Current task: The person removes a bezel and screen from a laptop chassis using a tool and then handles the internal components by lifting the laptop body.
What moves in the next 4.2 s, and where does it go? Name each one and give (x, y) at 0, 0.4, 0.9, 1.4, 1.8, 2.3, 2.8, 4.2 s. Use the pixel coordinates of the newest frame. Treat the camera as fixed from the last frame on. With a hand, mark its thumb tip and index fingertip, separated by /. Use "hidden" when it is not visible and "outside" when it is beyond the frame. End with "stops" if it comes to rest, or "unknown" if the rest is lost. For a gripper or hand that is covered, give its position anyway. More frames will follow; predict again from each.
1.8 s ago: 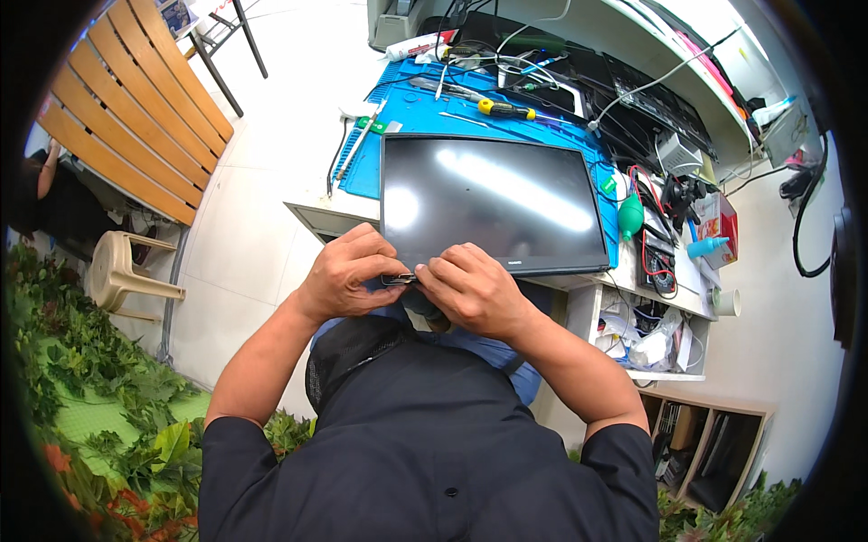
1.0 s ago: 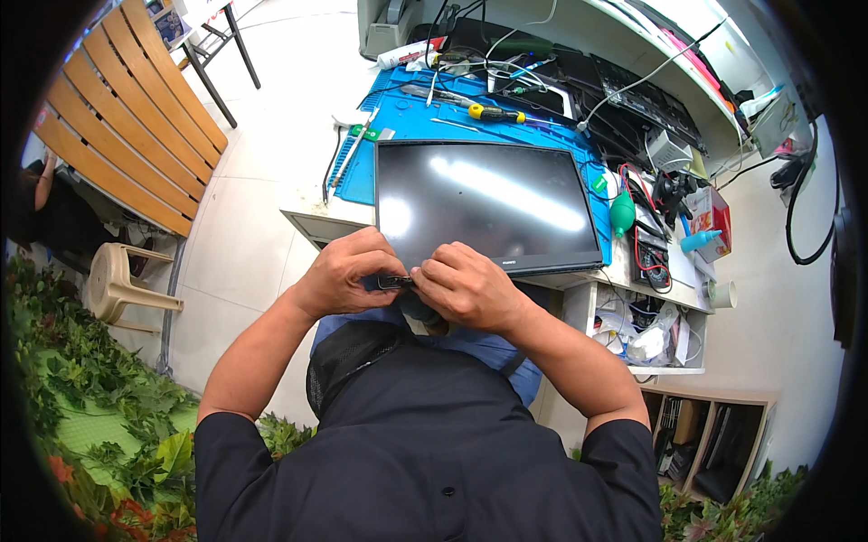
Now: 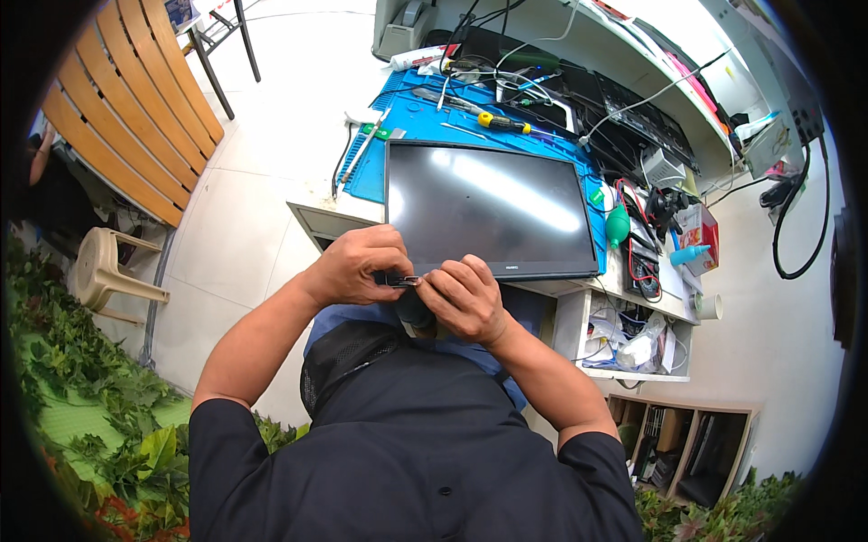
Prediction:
black laptop screen assembly: (488, 207) (489, 207) (490, 206) (521, 185) (509, 188) (485, 200) stops
left hand: (399, 287)/(404, 275) (400, 285)/(402, 274) (403, 281)/(406, 267) (432, 237)/(416, 208) (429, 241)/(410, 221) (390, 264)/(388, 250) (388, 264)/(390, 252) (405, 269)/(407, 261)
right hand: (431, 295)/(423, 279) (429, 293)/(424, 278) (435, 279)/(432, 267) (469, 231)/(464, 209) (455, 242)/(452, 221) (416, 265)/(415, 254) (416, 261)/(409, 297) (428, 251)/(433, 287)

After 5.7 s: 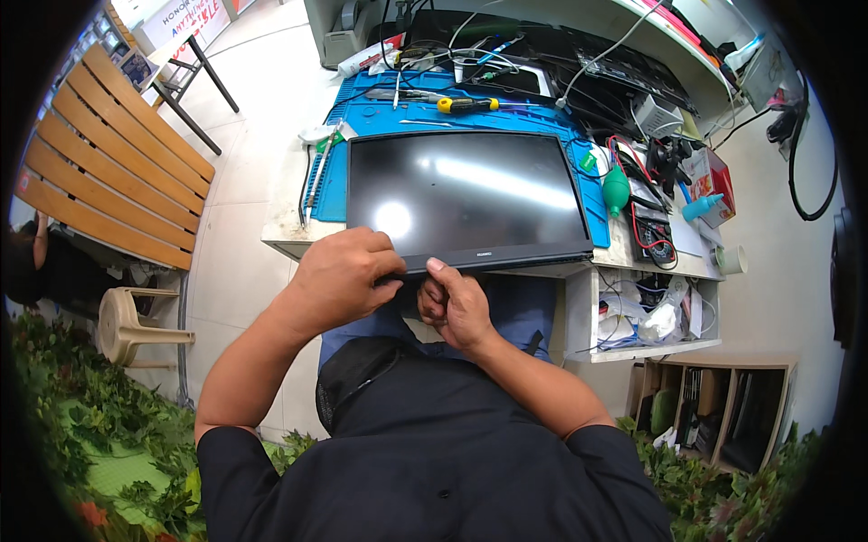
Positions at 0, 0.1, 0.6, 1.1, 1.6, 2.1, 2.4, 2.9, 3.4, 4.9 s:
black laptop screen assembly: (464, 195) (463, 196) (474, 198) (483, 199) (486, 199) (487, 198) (492, 198) (494, 197) (498, 197) (490, 202)
left hand: (391, 284)/(395, 272) (400, 284)/(403, 274) (429, 278)/(431, 271) (482, 275)/(493, 263) (516, 270)/(532, 259) (540, 266)/(554, 255) (542, 266)/(557, 254) (541, 264)/(555, 254) (536, 265)/(551, 256) (504, 277)/(520, 268)
right hand: (436, 256)/(441, 297) (442, 255)/(444, 296) (501, 247)/(491, 290) (517, 249)/(504, 289) (534, 248)/(521, 284) (557, 246)/(530, 273) (556, 252)/(533, 279) (553, 248)/(531, 271) (557, 249)/(530, 269) (573, 281)/(548, 273)

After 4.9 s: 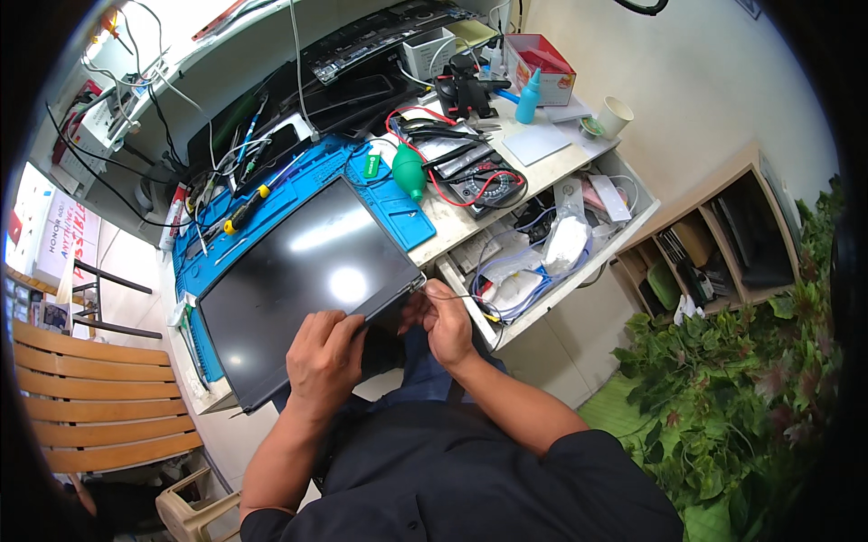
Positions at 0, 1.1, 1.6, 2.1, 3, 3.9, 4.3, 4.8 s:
black laptop screen assembly: (301, 283) (300, 294) (301, 295) (301, 294) (302, 291) (308, 288) (315, 298) (319, 303)
left hand: (358, 333)/(358, 321) (345, 354)/(346, 345) (345, 355)/(347, 344) (345, 355)/(346, 344) (386, 338)/(403, 307) (388, 310)/(406, 289) (395, 298)/(398, 294) (399, 303)/(398, 298)
right hand: (434, 282)/(408, 291) (411, 298)/(426, 321) (411, 293)/(416, 322) (410, 296)/(419, 324) (409, 302)/(416, 332) (409, 304)/(412, 332) (403, 311)/(407, 341) (404, 315)/(402, 335)

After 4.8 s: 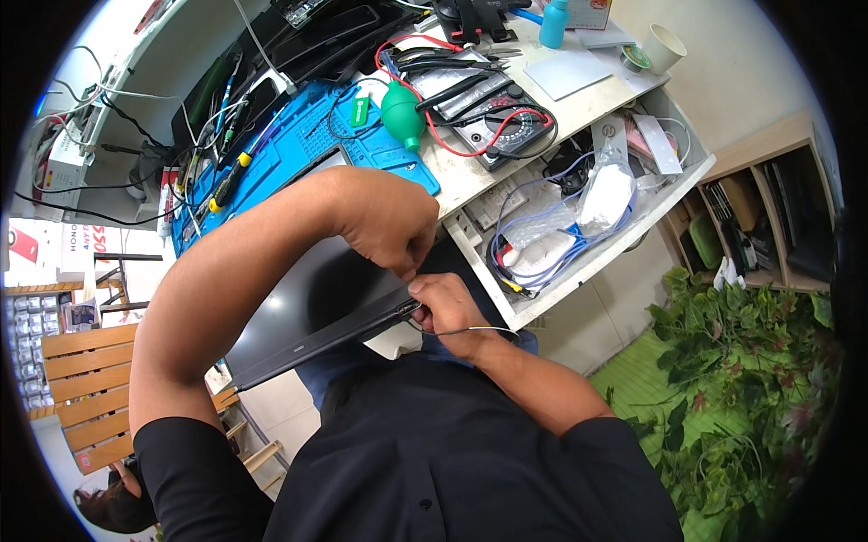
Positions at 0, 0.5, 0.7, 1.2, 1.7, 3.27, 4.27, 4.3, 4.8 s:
black laptop screen assembly: (312, 282) (311, 282) (308, 281) (305, 284) (297, 282) (289, 283) (286, 290) stops
left hand: (401, 277)/(402, 267) (401, 268)/(402, 259) (397, 262)/(400, 255) (392, 256)/(398, 250) (377, 237)/(380, 233) (355, 217)/(359, 208) (354, 212)/(355, 205) (355, 214)/(355, 206) (350, 194)/(351, 192)
right hand: (410, 287)/(410, 307) (416, 279)/(424, 313) (412, 275)/(425, 308) (405, 264)/(416, 299) (398, 272)/(415, 299) (370, 240)/(390, 277) (362, 227)/(384, 265) stops

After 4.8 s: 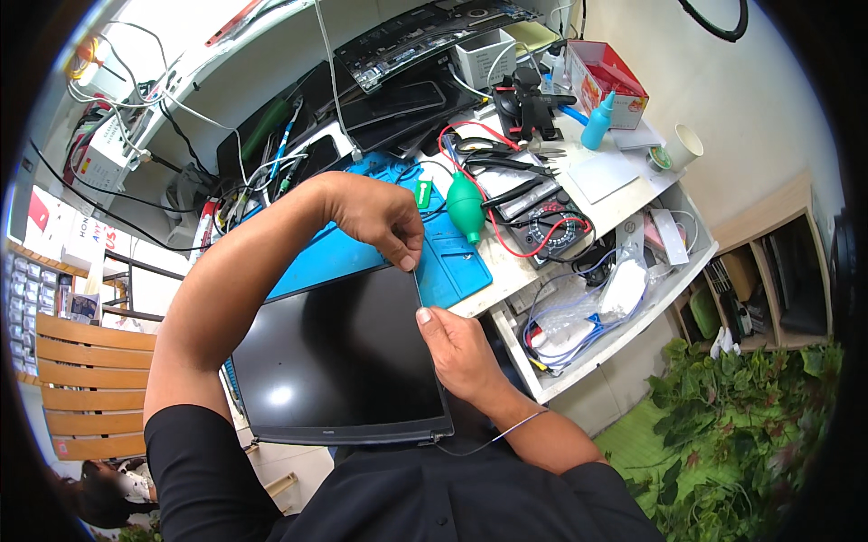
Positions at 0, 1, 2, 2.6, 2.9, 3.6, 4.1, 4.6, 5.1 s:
left hand: (408, 272)/(405, 267) (396, 271)/(394, 268) (390, 274)/(390, 271) (366, 279)/(368, 274) (367, 280)/(367, 275) (359, 282)/(359, 276) (370, 279)/(369, 275) (371, 280)/(370, 277) (360, 282)/(364, 269)
right hand: (421, 309)/(431, 338) (421, 312)/(431, 340) (423, 311)/(433, 341) (424, 315)/(433, 342) (424, 314)/(434, 342) (425, 315)/(436, 344) (425, 314)/(435, 343) (425, 314)/(436, 342) (442, 327)/(429, 343)

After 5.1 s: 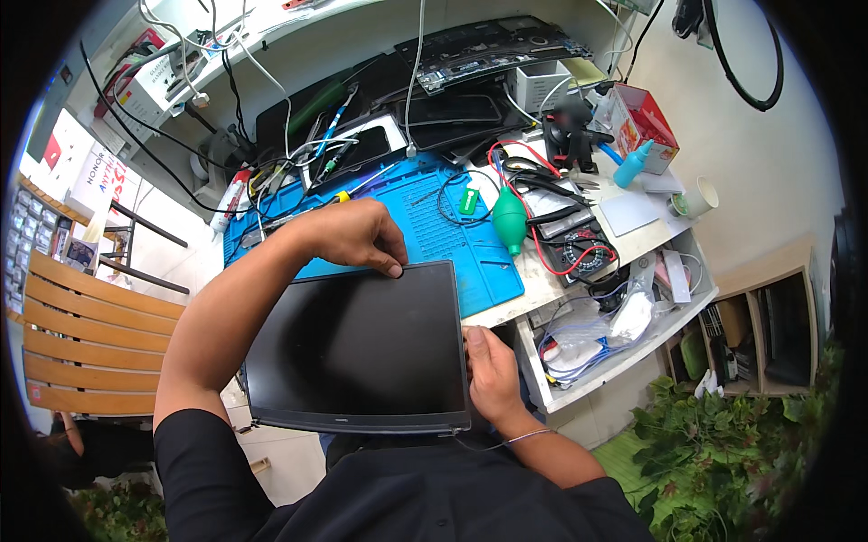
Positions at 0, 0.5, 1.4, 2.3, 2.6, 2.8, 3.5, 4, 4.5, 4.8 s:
left hand: (397, 275)/(400, 263) (397, 275)/(405, 270) (402, 272)/(411, 268) (387, 278)/(399, 278) (381, 281)/(396, 278) (379, 280)/(393, 277) (365, 285)/(387, 279) (352, 288)/(374, 283) stops
right hand: (472, 329)/(454, 344) (467, 402)/(467, 389) (453, 285)/(434, 272) (447, 276)/(426, 271) (441, 277)/(417, 273) (435, 277)/(410, 274) (426, 277)/(404, 276) (420, 284)/(398, 280) (418, 283)/(400, 281) (410, 288)/(399, 277)

